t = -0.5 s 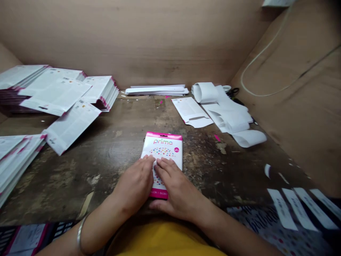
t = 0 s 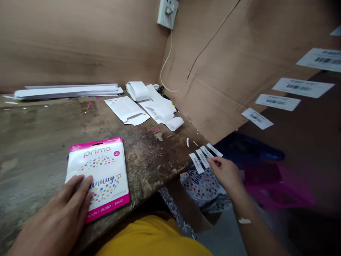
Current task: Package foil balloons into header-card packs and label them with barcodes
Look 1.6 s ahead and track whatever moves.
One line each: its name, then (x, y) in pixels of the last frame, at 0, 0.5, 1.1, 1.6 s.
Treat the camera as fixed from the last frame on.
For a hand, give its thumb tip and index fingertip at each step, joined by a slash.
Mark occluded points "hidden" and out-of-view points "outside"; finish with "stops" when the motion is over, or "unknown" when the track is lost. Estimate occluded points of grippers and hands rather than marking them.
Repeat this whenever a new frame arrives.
white barcode sticker: (197, 163) (196, 162) (91, 164) (94, 172)
right hand: (209, 158)/(208, 162) (198, 158)/(198, 163) (92, 163)/(99, 165) (96, 170)/(100, 173)

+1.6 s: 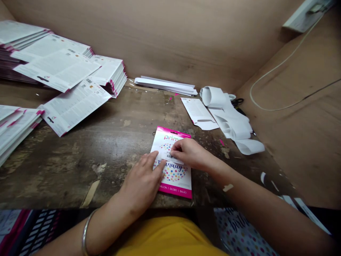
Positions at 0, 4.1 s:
bundle of pink and white balloon packs: (75, 106) (81, 101)
left hand: (160, 173)/(164, 161) (81, 102)/(76, 82)
right hand: (172, 154)/(173, 158) (148, 151)/(145, 149)

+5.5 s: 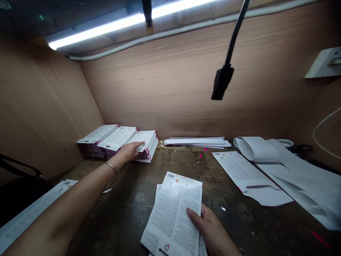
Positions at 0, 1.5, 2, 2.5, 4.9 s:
bundle of pink and white balloon packs: (175, 215) (178, 221) (187, 243) outside hidden
left hand: (139, 153)/(145, 142) (171, 245)/(188, 229) outside/(166, 217) (154, 249)/(173, 244) (183, 144)/(183, 141)
right hand: (187, 208)/(181, 203) (198, 200)/(185, 198) outside/(190, 234) outside unknown

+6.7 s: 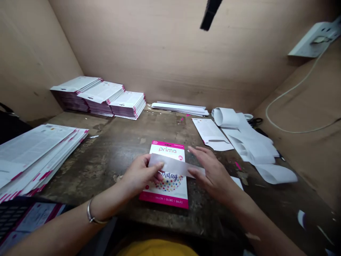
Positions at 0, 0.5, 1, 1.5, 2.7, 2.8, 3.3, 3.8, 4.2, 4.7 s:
bundle of pink and white balloon packs: (166, 174) (165, 172) (167, 173) (165, 173) (164, 180) (165, 182) (171, 183) (171, 183) (169, 184) (168, 182)
white paper band strip: (195, 171) (197, 177) (201, 179) (201, 178) (193, 169) (191, 169) (171, 181) (138, 167) (160, 171) (163, 174)
left hand: (167, 162)/(163, 165) (150, 186)/(156, 179) (155, 187)/(159, 174) (153, 183)/(159, 175) (163, 175)/(154, 161) (162, 176)/(153, 161) (158, 177)/(158, 166) (148, 168)/(149, 169) (156, 175)/(159, 178) (158, 175)/(159, 177)
right hand: (186, 169)/(187, 152) (173, 160)/(176, 168) (168, 161)/(171, 168) (171, 179)/(167, 173) (183, 187)/(188, 167) (184, 181)/(185, 165) (183, 183)/(175, 171) (181, 181)/(175, 174) (174, 181)/(170, 175) (171, 200)/(166, 181)

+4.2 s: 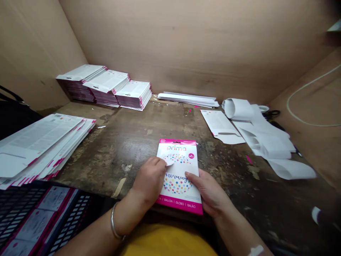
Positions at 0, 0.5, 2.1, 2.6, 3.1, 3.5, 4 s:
white paper band strip: (168, 163) (171, 166) hidden hidden (176, 172) (169, 168) (168, 168)
white barcode sticker: outside outside outside outside (241, 205) (177, 166) (176, 169)
right hand: (183, 172)/(179, 166) (180, 191)/(174, 173) (252, 200)/(244, 197) outside unknown

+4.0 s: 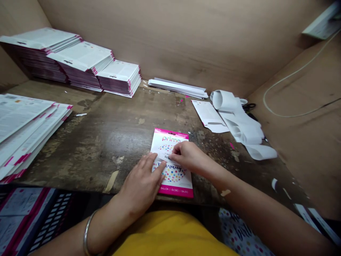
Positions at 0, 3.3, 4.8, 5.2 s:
bundle of pink and white balloon packs: (119, 70) (122, 64) (129, 62) (130, 60)
left hand: (160, 175)/(163, 163) (135, 73)/(130, 68) (135, 74)/(132, 70) (136, 71)/(134, 66)

